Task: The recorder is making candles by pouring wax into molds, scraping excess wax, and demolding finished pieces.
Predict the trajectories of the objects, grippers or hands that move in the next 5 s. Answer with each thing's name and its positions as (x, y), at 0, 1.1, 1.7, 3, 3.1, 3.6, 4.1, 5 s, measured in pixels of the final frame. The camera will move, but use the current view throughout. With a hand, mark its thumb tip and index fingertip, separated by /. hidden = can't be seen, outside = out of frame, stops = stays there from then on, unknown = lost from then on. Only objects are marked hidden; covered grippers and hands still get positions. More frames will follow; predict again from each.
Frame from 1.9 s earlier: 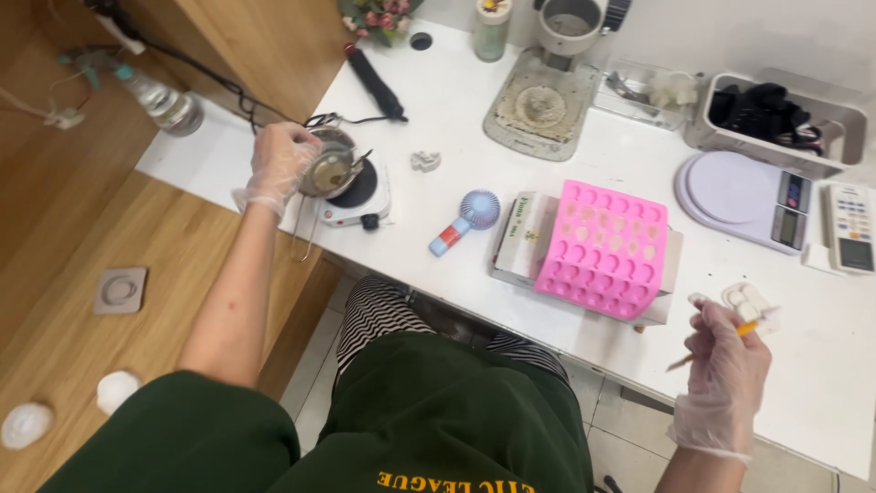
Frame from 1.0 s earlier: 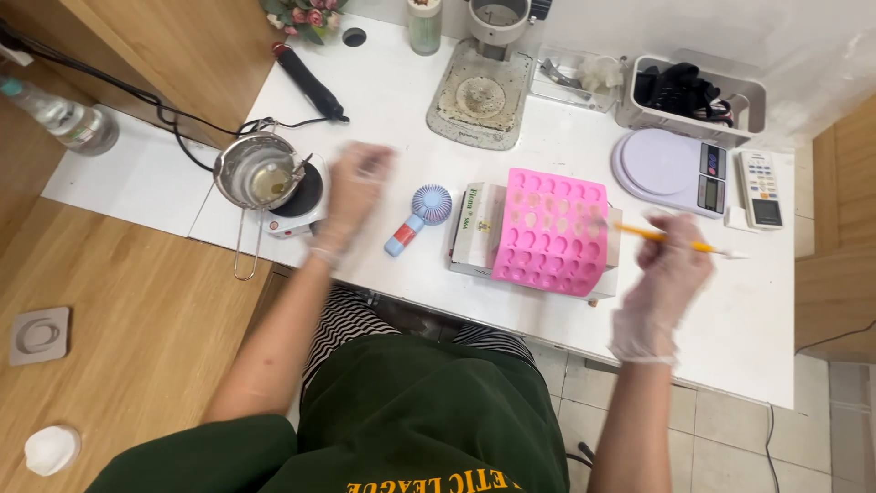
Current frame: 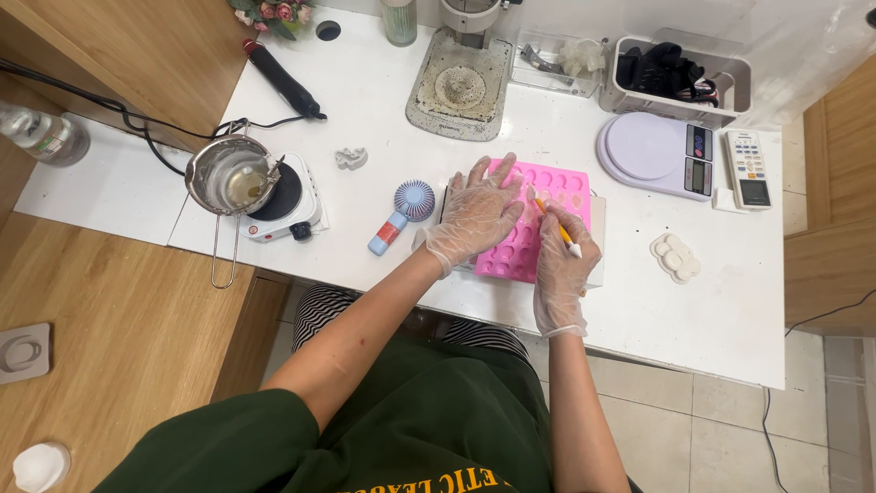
orange scraper tool with white tips: (556, 223) (566, 212) (244, 149) (501, 263) (544, 275) (622, 275) (545, 241) (549, 241)
left hand: (518, 209)/(520, 181) (524, 190)/(523, 162) (204, 130)/(218, 120) (261, 178)/(231, 141) (298, 182)/(281, 161) (428, 278)/(420, 263) (456, 305)/(455, 292) (464, 296)/(465, 279)
right hand: (549, 214)/(545, 205) (561, 200)/(559, 192) (232, 143)/(230, 136) (496, 253)/(487, 247) (542, 263)/(532, 258) (611, 269)/(616, 254) (538, 241)/(536, 227) (550, 237)/(548, 234)

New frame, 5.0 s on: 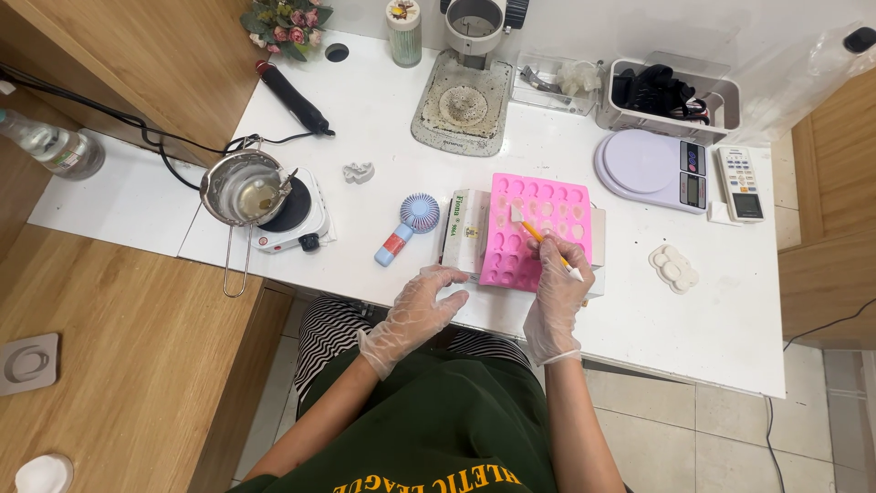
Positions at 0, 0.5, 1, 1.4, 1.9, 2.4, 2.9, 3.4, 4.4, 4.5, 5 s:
orange scraper tool with white tips: (545, 244) (545, 240) (509, 252) (472, 254) (504, 253) (540, 264) (570, 273) (594, 289) (588, 285) (586, 285) (600, 285)
left hand: (464, 296)/(465, 280) (465, 298)/(465, 284) (414, 217)/(430, 213) (383, 215)/(395, 212) (233, 160)/(236, 164) (241, 180)/(241, 174) (395, 166)/(398, 157) (493, 201)/(483, 202) (405, 169)/(402, 170) (339, 159)/(331, 161) (265, 177)/(245, 178)
right hand: (546, 240)/(544, 237) (545, 236)/(543, 233) (514, 243)/(509, 242) (472, 247)/(465, 244) (510, 247)/(503, 246) (546, 257)/(542, 257) (574, 266)/(572, 263) (602, 284)/(598, 281) (591, 278)/(590, 276) (591, 279)/(591, 278) (604, 277)/(603, 278)

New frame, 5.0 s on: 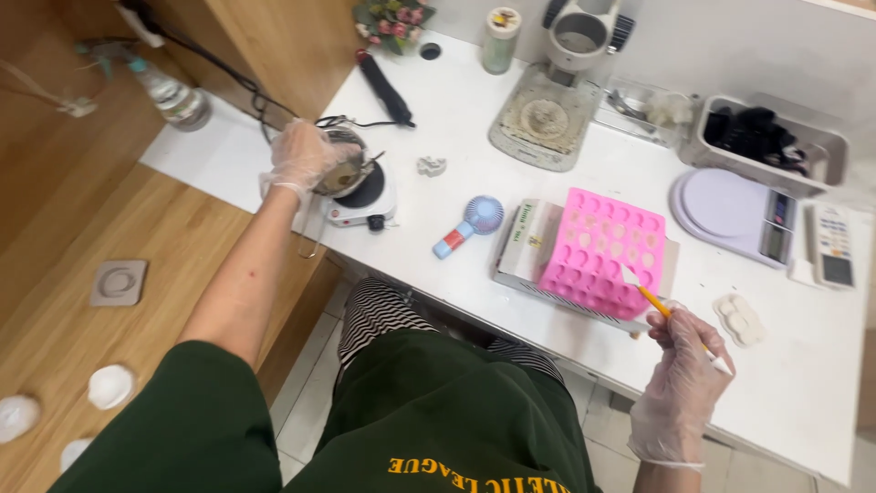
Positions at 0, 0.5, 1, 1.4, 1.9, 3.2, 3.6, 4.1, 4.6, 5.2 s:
orange scraper tool with white tips: (675, 319) (676, 321) (655, 280) (649, 277) (671, 279) (674, 295) (682, 301) (681, 302) (691, 302) (716, 324)
left hand: (350, 154)/(332, 152) (380, 130)/(375, 144) (536, 221)/(541, 211) (569, 231)/(578, 212) (536, 176)/(606, 186) (516, 231)/(523, 236) (516, 239)/(535, 233) (525, 244)/(546, 213) (528, 262)/(547, 220) (538, 270)/(540, 252)
right hand: (681, 312)/(679, 313) (681, 315)/(679, 310) (655, 277)/(656, 277) (646, 271)/(644, 277) (667, 278)/(674, 273) (667, 293)/(674, 283) (686, 296)/(685, 293) (687, 297)/(687, 295) (697, 297)/(696, 295) (706, 312)/(706, 300)

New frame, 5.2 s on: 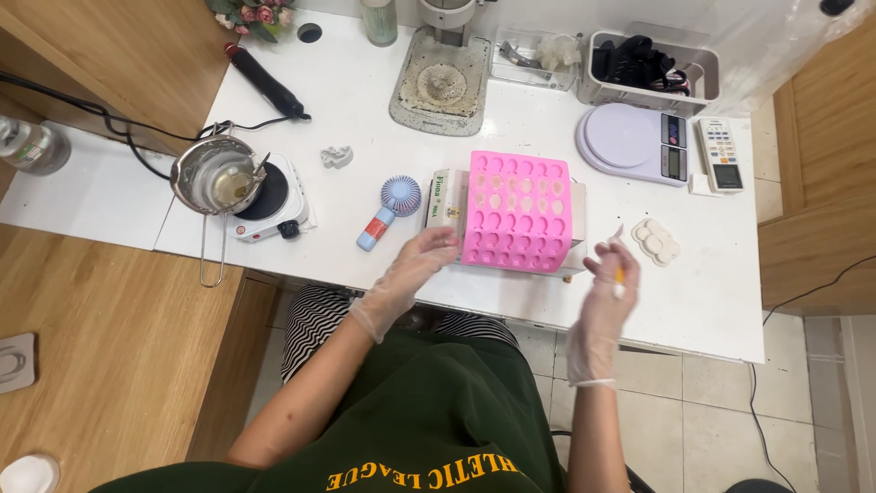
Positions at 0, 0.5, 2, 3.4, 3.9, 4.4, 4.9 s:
orange scraper tool with white tips: (619, 263) (601, 262) (599, 267) (564, 264) stops
pink silicone mold tray: (517, 211) (533, 219) (527, 205) stops
white multi-cavity silicone mold: (656, 241) (656, 241) (656, 241) (576, 205) (470, 204) (468, 226) (476, 239)
left hand: (455, 249)/(456, 230) (493, 245)/(488, 242) (382, 266)/(385, 261) (518, 236)/(526, 219) (458, 226)/(461, 214) (429, 199)/(451, 197) (432, 205)/(454, 208)
right hand: (609, 253)/(609, 241) (560, 263)/(594, 242) (596, 288)/(602, 255) (557, 242)/(596, 179) (451, 247)/(494, 168) (455, 270)/(480, 187) (483, 287)/(469, 196)

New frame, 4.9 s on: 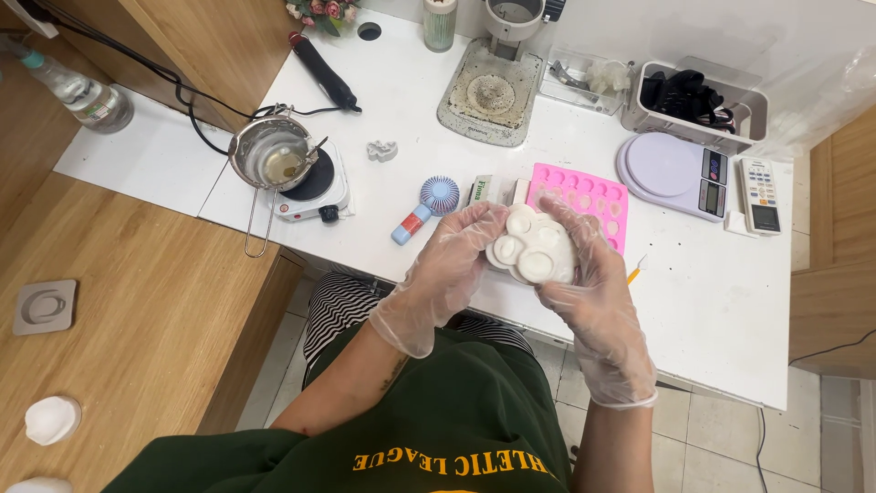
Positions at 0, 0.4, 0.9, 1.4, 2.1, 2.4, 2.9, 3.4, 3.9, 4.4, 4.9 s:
white multi-cavity silicone mold: (531, 246) (530, 239) (519, 246) (512, 232) (524, 238) (524, 274) (524, 269) (523, 262) (527, 268) (520, 280) (511, 266)
left hand: (497, 207)/(516, 213) (495, 204)/(520, 211) (519, 222)/(526, 212) (500, 207)/(509, 195) (503, 212)/(506, 206) (533, 242)/(538, 249) (525, 233)/(542, 245) (526, 232)/(547, 242) (525, 245)/(541, 243) (517, 229)/(532, 241) (504, 219)/(508, 230)
right hand: (543, 292)/(539, 203) (528, 289)/(547, 200) (550, 248)/(554, 213) (563, 238)/(546, 242) (578, 224)/(556, 239) (571, 232)/(551, 251) (574, 226)/(548, 252) (578, 229)/(553, 251) (575, 226)/(551, 241) (545, 239)/(529, 252) (526, 246)/(534, 230)

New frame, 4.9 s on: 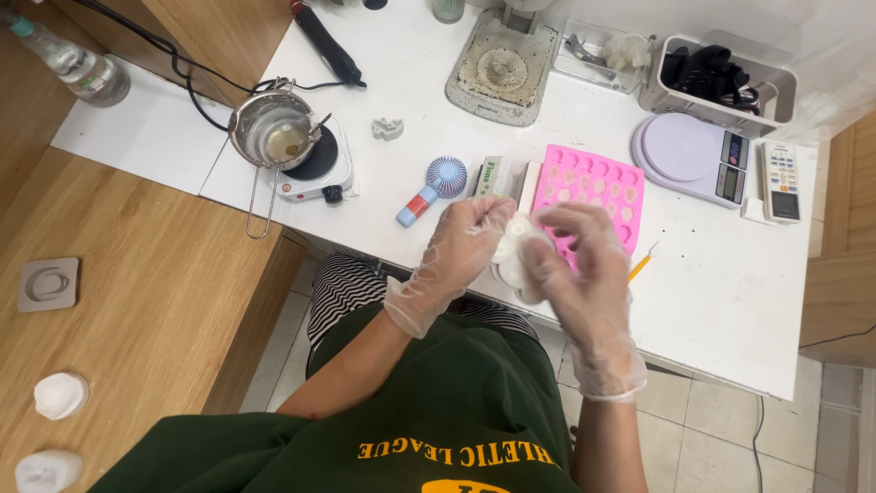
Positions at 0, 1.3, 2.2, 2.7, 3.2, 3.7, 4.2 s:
white multi-cavity silicone mold: (517, 256) (500, 232) (489, 203) (436, 214) (390, 203) (378, 202) (360, 208)
small white wax piece: hidden hidden hidden (443, 197) (392, 175) (366, 169) (271, 138)
left hand: (511, 206)/(514, 217) (493, 194)/(492, 196) (482, 177)/(485, 195) (434, 207)/(439, 187) (375, 211)/(372, 191) (364, 208)/(356, 202) (257, 136)/(271, 136)
right hand: (535, 236)/(543, 220) (501, 231)/(515, 203) (492, 214)/(500, 186) (445, 199)/(442, 174) (400, 176)/(396, 167) (366, 177)/(367, 163) (277, 140)/(272, 132)

